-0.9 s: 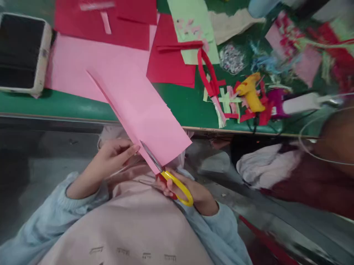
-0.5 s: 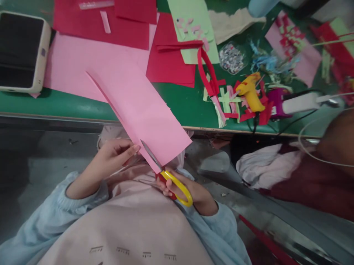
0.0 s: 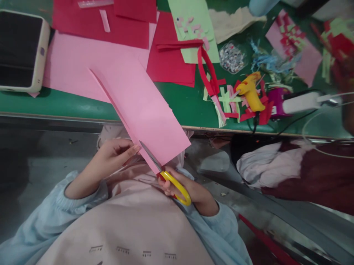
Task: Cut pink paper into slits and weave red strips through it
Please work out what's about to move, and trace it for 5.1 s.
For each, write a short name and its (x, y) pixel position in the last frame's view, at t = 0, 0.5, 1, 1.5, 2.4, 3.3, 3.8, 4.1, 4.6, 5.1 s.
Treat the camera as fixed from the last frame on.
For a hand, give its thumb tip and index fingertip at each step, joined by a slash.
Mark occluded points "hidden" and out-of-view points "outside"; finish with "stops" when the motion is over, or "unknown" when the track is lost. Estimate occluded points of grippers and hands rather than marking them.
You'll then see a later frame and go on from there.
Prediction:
right hand: (161, 164)/(160, 179) (165, 179)/(160, 181) (162, 171)/(161, 177) (167, 165)/(161, 182) (161, 167)/(158, 178) (167, 178)/(160, 182) (167, 174)/(157, 182) (163, 168)/(160, 181) stops

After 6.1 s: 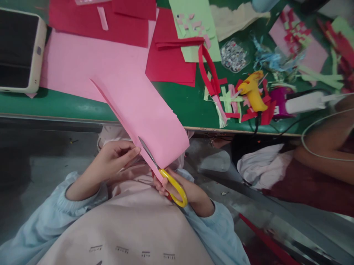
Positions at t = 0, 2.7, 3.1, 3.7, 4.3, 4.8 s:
pink paper sheet: (142, 118) (136, 100) (147, 111) (149, 114) stops
yellow and red handled scissors: (163, 173) (172, 174) (169, 174) (165, 173) stops
left hand: (141, 149)/(131, 163) (130, 143)/(129, 149) (140, 145)/(134, 155) stops
right hand: (163, 165)/(158, 181) (168, 186)/(168, 182) unknown

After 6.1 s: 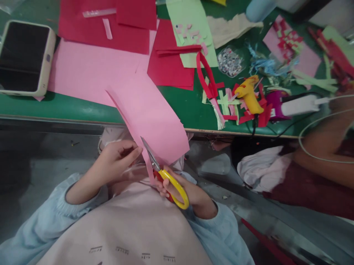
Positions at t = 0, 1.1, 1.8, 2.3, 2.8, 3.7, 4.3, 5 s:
left hand: (143, 149)/(136, 161) (140, 144)/(130, 157) (141, 144)/(131, 158) (141, 144)/(130, 158) (142, 147)/(133, 160) (142, 147)/(133, 160) (144, 149)/(136, 162) (145, 150)/(136, 163)
right hand: (162, 167)/(159, 184) (162, 167)/(159, 185) (161, 170)/(160, 186) (161, 166)/(159, 186) (160, 168)/(159, 185) (159, 165)/(160, 186) (160, 167)/(152, 176) (162, 162)/(158, 182)

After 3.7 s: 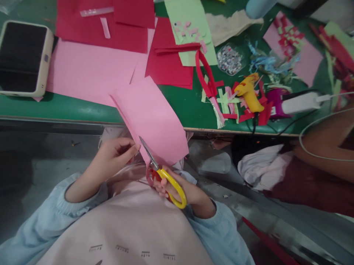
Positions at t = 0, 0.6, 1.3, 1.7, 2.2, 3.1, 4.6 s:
right hand: (159, 164)/(160, 185) (160, 167)/(151, 175) (161, 162)/(157, 181) (161, 162)/(154, 175) (163, 166)/(156, 179) stops

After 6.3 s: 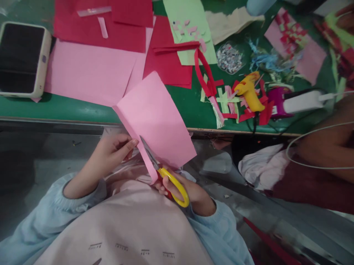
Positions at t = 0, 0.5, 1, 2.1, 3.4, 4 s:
pink paper sheet: (154, 123) (153, 124) (154, 123) (156, 126) (158, 129) (155, 126)
left hand: (139, 142)/(129, 156) (139, 142)/(128, 156) (136, 143)/(126, 157) (139, 146)/(127, 161) (143, 149)/(131, 162) (139, 143)/(129, 158)
right hand: (159, 175)/(155, 181) (160, 174)/(159, 182) (160, 175)/(158, 178) (161, 175)/(157, 180) (161, 176)/(156, 174) (157, 174)/(152, 171)

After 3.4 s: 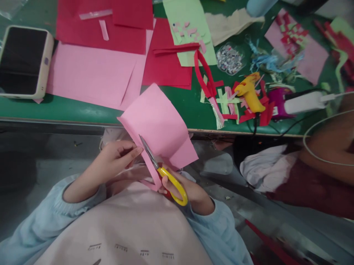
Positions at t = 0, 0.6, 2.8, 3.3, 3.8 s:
left hand: (143, 150)/(131, 163) (139, 144)/(129, 158) (131, 139)/(126, 152) (132, 140)/(125, 153) (132, 140)/(124, 155)

